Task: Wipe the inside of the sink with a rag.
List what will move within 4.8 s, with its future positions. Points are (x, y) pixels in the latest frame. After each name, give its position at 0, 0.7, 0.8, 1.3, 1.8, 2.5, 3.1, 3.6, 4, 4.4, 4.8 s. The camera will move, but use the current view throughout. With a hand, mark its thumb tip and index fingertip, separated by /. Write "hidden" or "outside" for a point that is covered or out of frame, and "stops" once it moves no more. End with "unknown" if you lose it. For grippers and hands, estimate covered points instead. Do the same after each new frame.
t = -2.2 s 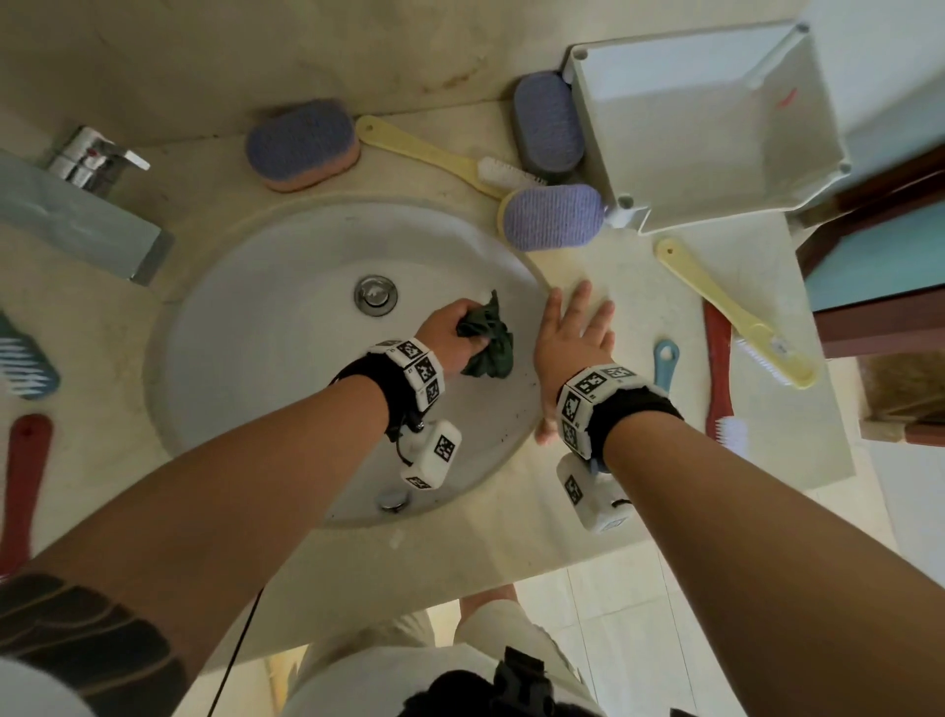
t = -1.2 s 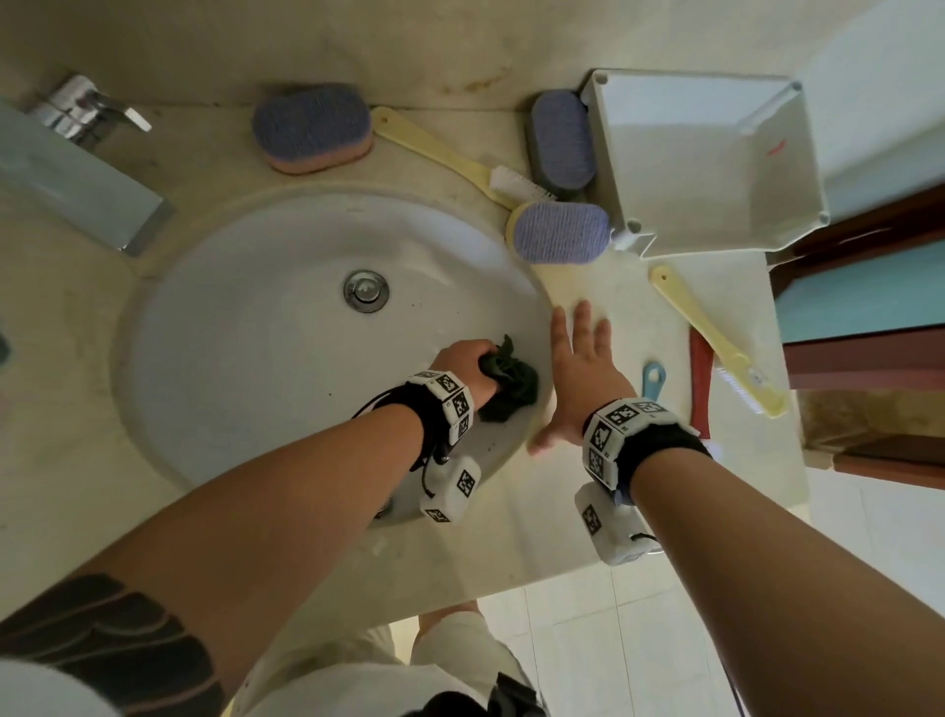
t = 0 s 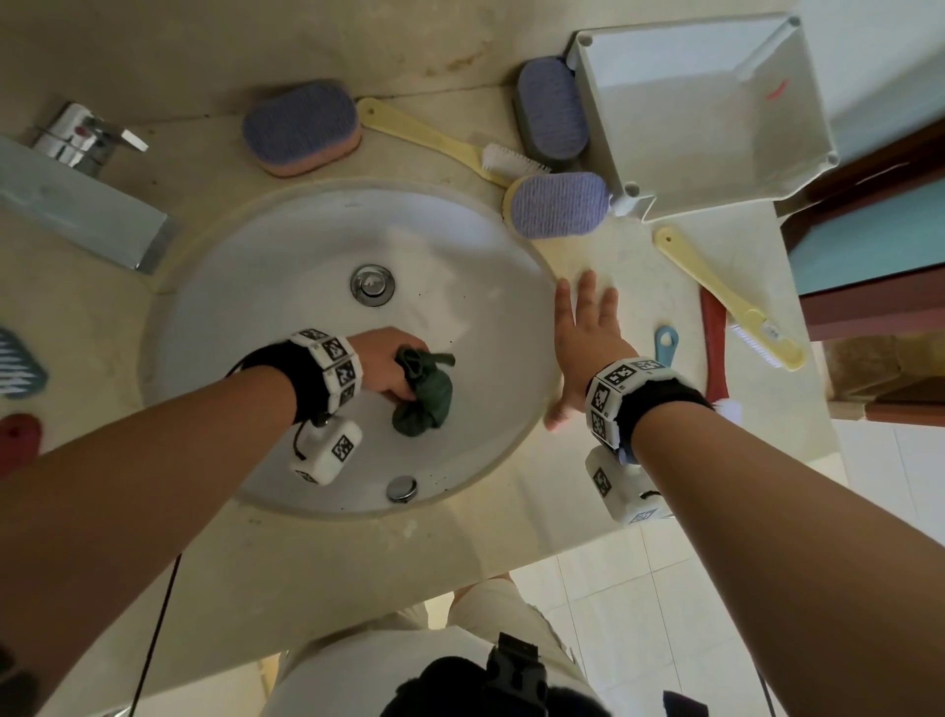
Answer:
dark green rag: (424, 390) (409, 278) (414, 285) (483, 306) (501, 389) (420, 320) (465, 296) (514, 373) (448, 363) (317, 324) (398, 397)
left hand: (415, 397)/(428, 379) (407, 292)/(392, 278) (402, 301)/(397, 269) (464, 324)/(469, 302) (483, 402)/(479, 386) (402, 327)/(404, 314) (466, 308)/(467, 288) (504, 368)/(513, 364) (432, 370)/(449, 354) (294, 335)/(289, 327) (381, 408)/(372, 402)
right hand: (549, 427)/(568, 283) (546, 426)/(569, 283) (547, 425)/(568, 282) (547, 424)/(570, 283) (545, 423)/(570, 279) (557, 404)/(570, 283) (556, 392)/(571, 282) (556, 375)/(569, 281) (547, 422)/(572, 283) (554, 384)/(569, 282) (550, 370)/(568, 281)

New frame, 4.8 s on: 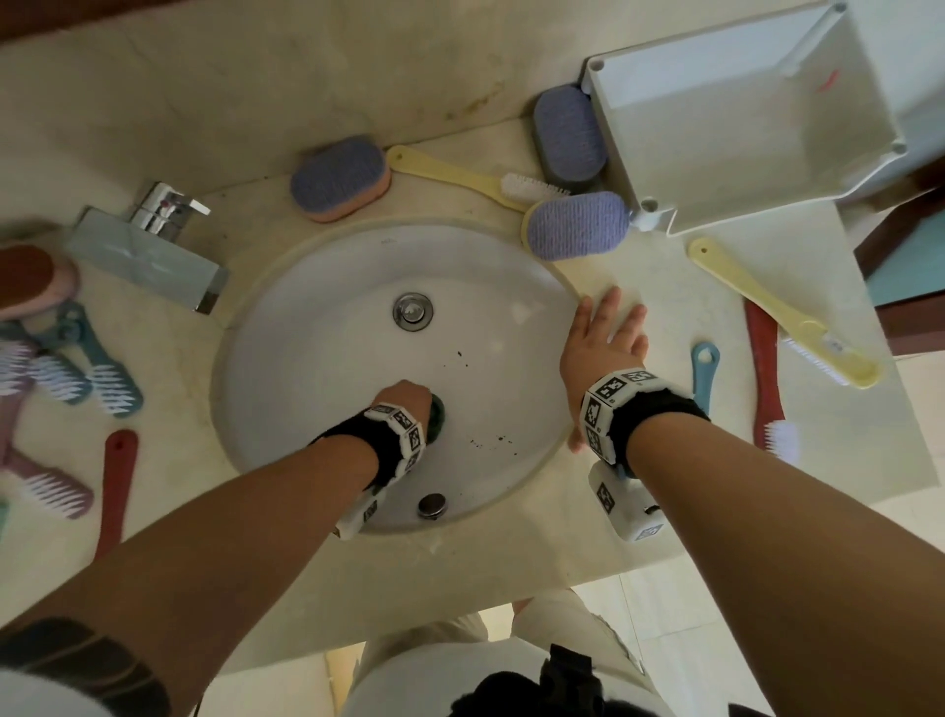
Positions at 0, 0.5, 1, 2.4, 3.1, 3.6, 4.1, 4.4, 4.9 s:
dark green rag: (434, 417) (446, 346) (482, 408) (548, 419) (540, 402) (431, 393) (387, 381) (396, 341) (389, 336)
left hand: (417, 427)/(410, 422) (443, 352)/(441, 344) (468, 416)/(479, 391) (546, 446)/(559, 398) (536, 415)/(558, 383) (438, 380)/(458, 364) (396, 366)/(384, 350) (402, 324)/(399, 317) (380, 336)/(377, 329)
right hand: (578, 390)/(593, 300) (575, 390)/(595, 302) (576, 389)/(593, 301) (577, 446)/(594, 304) stops

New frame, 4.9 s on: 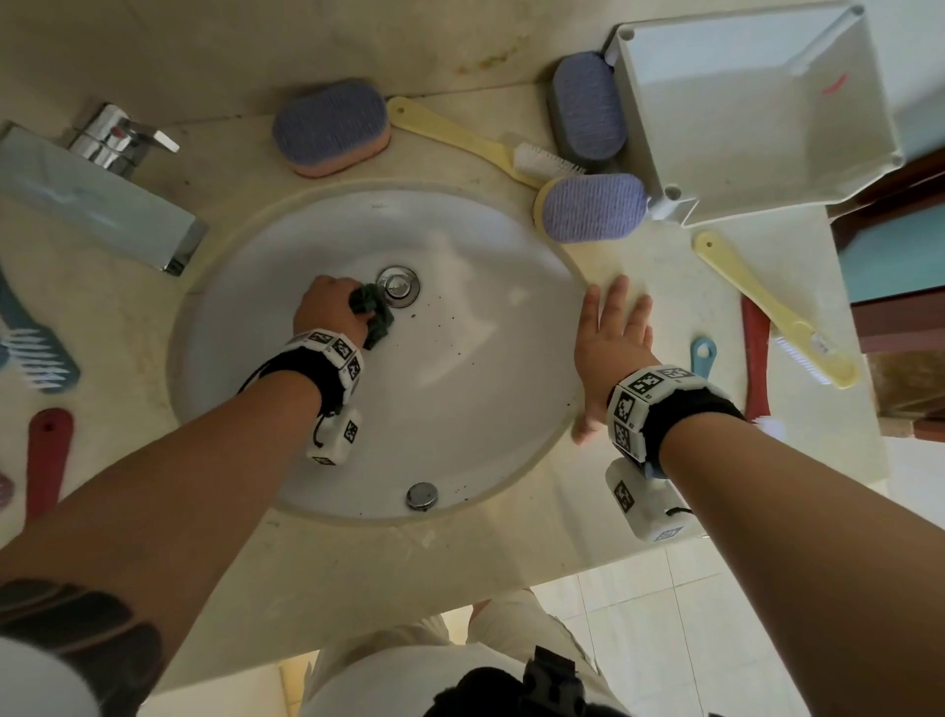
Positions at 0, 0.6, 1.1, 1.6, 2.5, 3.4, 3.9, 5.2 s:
dark green rag: (372, 312) (418, 309) (451, 333) (501, 365) (454, 322) (380, 319) (326, 276) (391, 283)
left hand: (363, 312)/(359, 304) (402, 321)/(403, 295) (443, 341)/(448, 318) (494, 378)/(516, 366) (436, 345)/(470, 324) (367, 338)/(371, 319) (331, 287)/(326, 265) (380, 293)/(384, 289)

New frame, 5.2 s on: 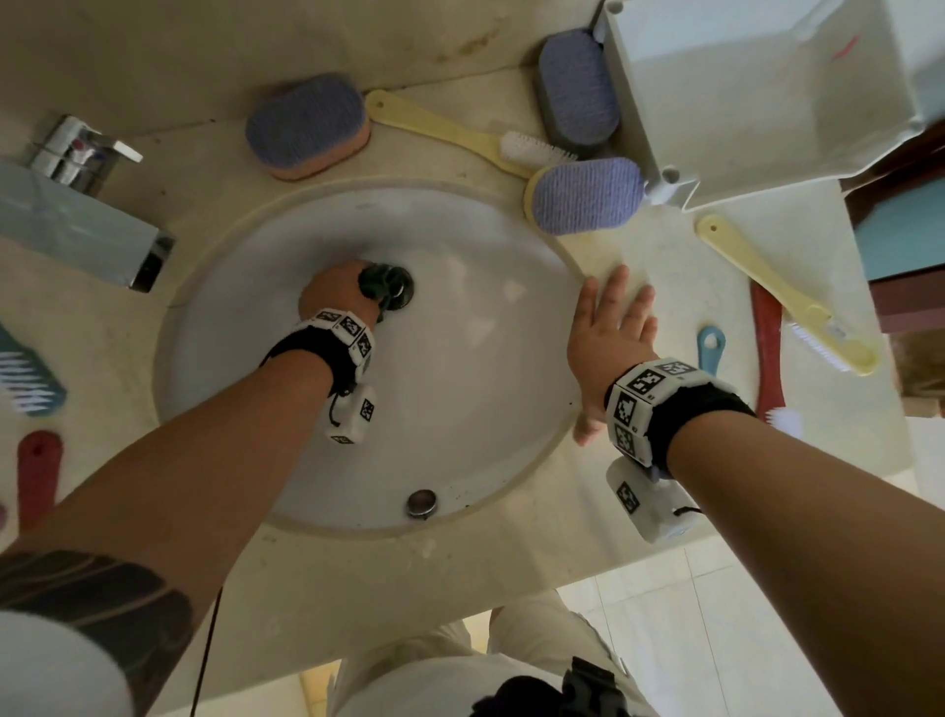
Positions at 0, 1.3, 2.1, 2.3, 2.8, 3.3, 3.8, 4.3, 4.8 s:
dark green rag: (382, 285) (454, 485) (384, 431) (354, 485) (417, 494) (563, 371) (454, 454) (514, 447) (442, 443)
left hand: (372, 296)/(376, 291) (448, 506)/(464, 484) (378, 448)/(378, 428) (354, 498)/(353, 474) (417, 503)/(422, 478) (565, 381)/(572, 366) (442, 443)/(466, 437) (496, 455)/(521, 439) (424, 448)/(449, 439)

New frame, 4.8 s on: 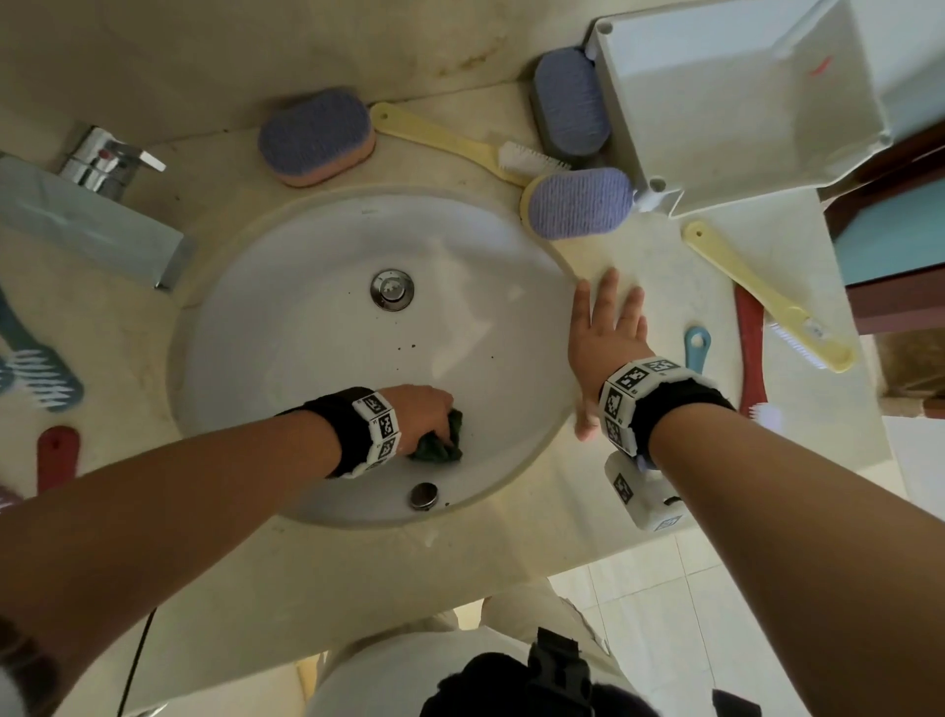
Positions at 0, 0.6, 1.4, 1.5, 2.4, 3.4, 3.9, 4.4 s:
dark green rag: (442, 439) (510, 409) (433, 312) (451, 369) (373, 360) (388, 291) (369, 286) (451, 336)
left hand: (424, 444)/(449, 435) (494, 422)/(522, 399) (417, 331)/(438, 299) (433, 384)/(464, 357) (380, 371)/(382, 343) (390, 289)/(381, 291) (364, 302)/(359, 267) (432, 347)/(459, 312)
right hand: (579, 433)/(591, 284) (586, 409)/(593, 284) (588, 394)/(594, 284) (589, 394)/(593, 284) (587, 393)/(595, 284) (587, 400)/(596, 285) (589, 389)/(595, 285) (590, 392)/(595, 286)

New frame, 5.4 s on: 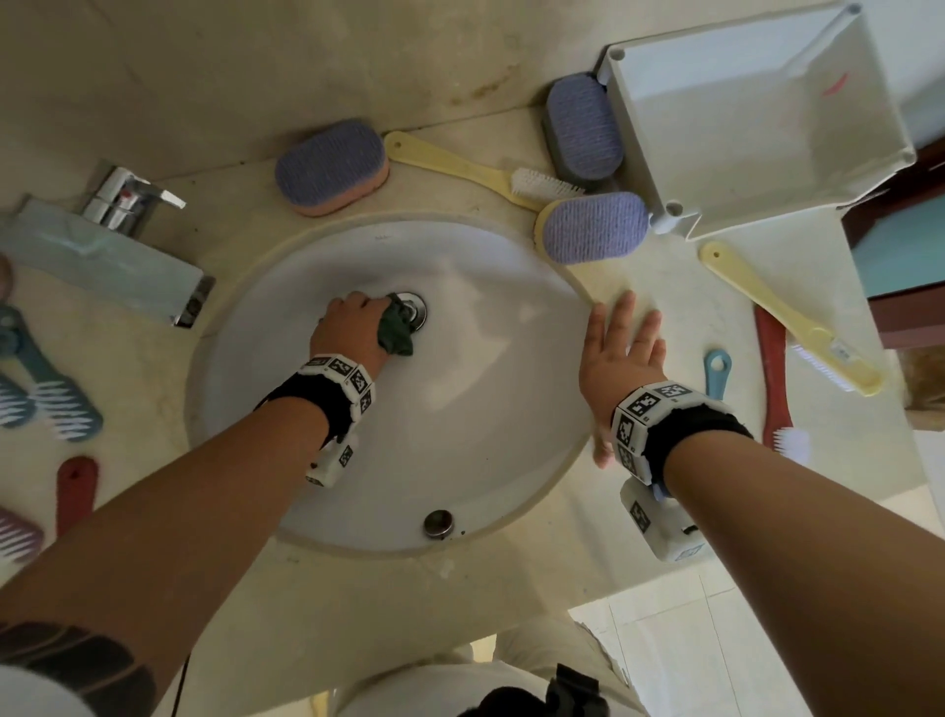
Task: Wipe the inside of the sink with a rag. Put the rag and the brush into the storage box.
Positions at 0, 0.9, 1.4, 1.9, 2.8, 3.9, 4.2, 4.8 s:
dark green rag: (394, 328) (404, 309) (386, 280) (361, 260) (651, 165) (644, 109) (683, 98) (736, 93)
purple and yellow oval sponge brush: (592, 226) (592, 226) (592, 226) (592, 226) (592, 226) (585, 233) (590, 232) (617, 244)
left hand: (381, 338)/(383, 312) (392, 306)/(395, 319) (372, 296)/(372, 256) (326, 287)/(331, 186) (577, 234)/(636, 87) (574, 233)/(559, 196) (578, 245)/(556, 189) (607, 267)/(590, 241)
right hand: (606, 405)/(610, 307) (602, 406)/(608, 308) (570, 416)/(596, 333) (453, 293)/(451, 226) (639, 222)/(676, 157) (650, 118)/(659, 110) (698, 85)/(717, 48) (779, 216)/(778, 197)

